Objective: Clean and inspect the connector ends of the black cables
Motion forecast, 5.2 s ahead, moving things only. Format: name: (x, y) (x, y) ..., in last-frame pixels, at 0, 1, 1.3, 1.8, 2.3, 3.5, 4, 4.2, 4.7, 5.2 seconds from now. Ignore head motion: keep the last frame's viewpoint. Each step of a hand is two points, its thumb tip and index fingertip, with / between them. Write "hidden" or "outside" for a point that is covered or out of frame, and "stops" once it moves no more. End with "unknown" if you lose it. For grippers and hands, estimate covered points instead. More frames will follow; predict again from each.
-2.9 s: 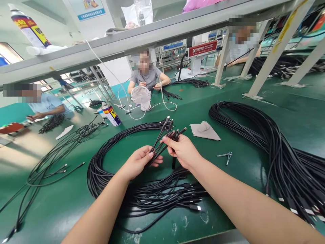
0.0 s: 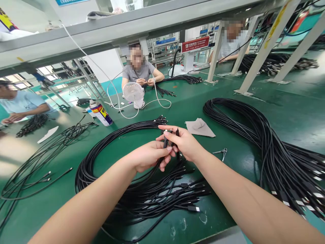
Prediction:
small bunch of black cables: (166, 148) (161, 147) (161, 147) (160, 146) (158, 145) (156, 142) stops
left hand: (178, 148)/(174, 157) (169, 146)/(173, 152) (173, 149)/(174, 160) (169, 146)/(171, 158) (166, 144)/(168, 152) (162, 141)/(164, 145) (163, 142)/(163, 146) (163, 142)/(163, 147) (163, 143)/(163, 145) (164, 142)/(165, 144)
right hand: (162, 132)/(158, 128) (161, 139)/(161, 140) (160, 145)/(159, 139) (160, 139)/(156, 137) (160, 138)/(156, 134) (171, 140)/(164, 141) (169, 139)/(164, 139) (169, 139)/(164, 139) (173, 139)/(165, 138) (173, 139)/(165, 138)

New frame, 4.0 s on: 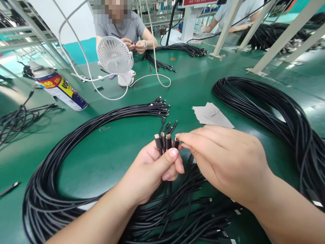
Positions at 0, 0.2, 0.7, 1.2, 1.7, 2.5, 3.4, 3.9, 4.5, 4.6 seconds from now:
slim black scraping tool: hidden hidden hidden hidden (202, 140) (208, 141) (206, 141) (200, 140) (208, 130) (214, 127)
left hand: (183, 149)/(180, 153) (181, 149)/(178, 155) (180, 148)/(178, 150) (179, 146)/(181, 148) (182, 146)/(181, 156) (186, 149)/(183, 161) (187, 149)/(184, 163) (186, 149)/(183, 170) (186, 149)/(189, 157) (187, 150)/(188, 157)
right hand: (192, 142)/(178, 140) (191, 142)/(178, 140) (196, 141)/(178, 137) (196, 140)/(177, 136) (185, 141)/(177, 139) (190, 140)/(182, 148) (192, 142)/(184, 150) (182, 140)/(185, 149) (204, 128)/(197, 137) (201, 127)/(202, 138)

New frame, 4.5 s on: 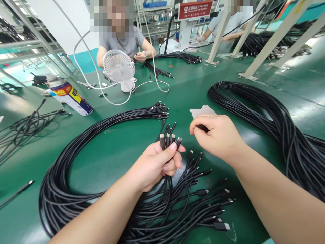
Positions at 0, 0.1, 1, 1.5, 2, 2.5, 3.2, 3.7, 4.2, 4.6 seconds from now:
small bunch of black cables: (169, 144) (169, 144) (163, 145) stops
left hand: (182, 143)/(185, 151) (183, 144)/(185, 151) (182, 144)/(175, 149) (182, 144)/(173, 145) stops
right hand: (199, 127)/(193, 135) (196, 126)/(197, 135) (184, 139)/(174, 137) (183, 139)/(174, 138) (182, 140)/(174, 139) (185, 140)/(173, 136) (189, 139)/(173, 135) (187, 139)/(175, 138) stops

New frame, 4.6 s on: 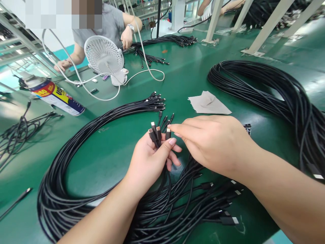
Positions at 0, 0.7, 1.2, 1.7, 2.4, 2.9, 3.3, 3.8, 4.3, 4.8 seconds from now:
small bunch of black cables: (158, 139) (162, 141) (162, 141) (163, 144) (162, 141) (161, 140) (163, 140) (163, 140) (163, 140) (164, 137)
slim black scraping tool: hidden (189, 130) (188, 123) (189, 133) (186, 131) (191, 126) (193, 132) (196, 130) (197, 129) (190, 126)
left hand: (178, 137)/(172, 140) (184, 141)/(173, 142) (181, 141)/(170, 141) (186, 145)/(171, 144) (185, 144)/(176, 144) (185, 142)/(172, 142) (186, 144)/(173, 143) (185, 145)/(173, 141) (183, 144)/(172, 142) (180, 135)/(173, 135)
right hand: (183, 133)/(172, 133) (177, 130)/(171, 136) (180, 124)/(178, 128) (175, 134)/(175, 146) (176, 132)/(176, 141) (175, 127)/(172, 130) (178, 133)/(175, 142) (180, 133)/(180, 139) (184, 133)/(177, 137) (176, 127)/(184, 137)

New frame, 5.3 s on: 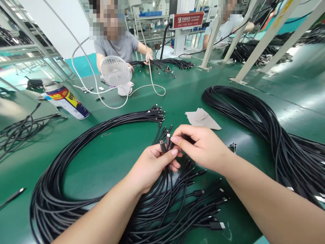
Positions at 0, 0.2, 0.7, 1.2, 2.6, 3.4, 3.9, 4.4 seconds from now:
small bunch of black cables: (167, 147) (167, 147) (164, 144) (163, 142) (162, 143) (164, 145) (160, 145) (159, 146)
slim black scraping tool: (188, 139) (189, 138) (177, 138) hidden hidden (187, 133) (180, 132) hidden
left hand: (184, 149)/(182, 153) (181, 147)/(182, 152) (169, 141)/(176, 145) (171, 142)/(174, 146) (169, 140)/(174, 143) (176, 144)/(178, 151) (175, 144)/(170, 147) (177, 145)/(171, 146)
right hand: (173, 137)/(176, 144) (173, 138)/(177, 147) (184, 137)/(177, 141) (181, 140)/(174, 144) (183, 139)/(173, 136) (182, 132)/(179, 134) (180, 134)/(176, 137) (179, 143)/(173, 145)

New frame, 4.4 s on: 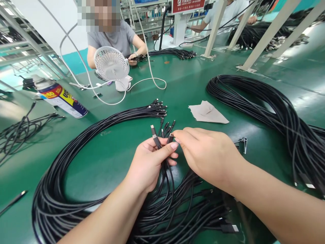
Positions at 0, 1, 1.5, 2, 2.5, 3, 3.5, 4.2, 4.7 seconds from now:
small bunch of black cables: (162, 144) (163, 145) (162, 144) (163, 147) (163, 147) (163, 146) (166, 146) (169, 143) (171, 149)
slim black scraping tool: hidden hidden hidden (194, 135) (194, 135) (194, 135) (202, 126) (197, 124) (196, 134)
left hand: (182, 143)/(174, 143) (183, 144)/(172, 144) (182, 143)/(171, 143) (185, 147)/(173, 146) (185, 147)/(173, 146) (185, 146)/(173, 146) (187, 147)/(174, 145) (186, 143)/(184, 150) (188, 144)/(188, 150)
right hand: (184, 140)/(177, 143) (187, 141)/(176, 139) (189, 138)/(176, 135) (181, 136)/(180, 143) (183, 136)/(180, 140) (184, 136)/(180, 140) (189, 125)/(181, 123) (183, 124)/(179, 128) (176, 138)/(179, 146)

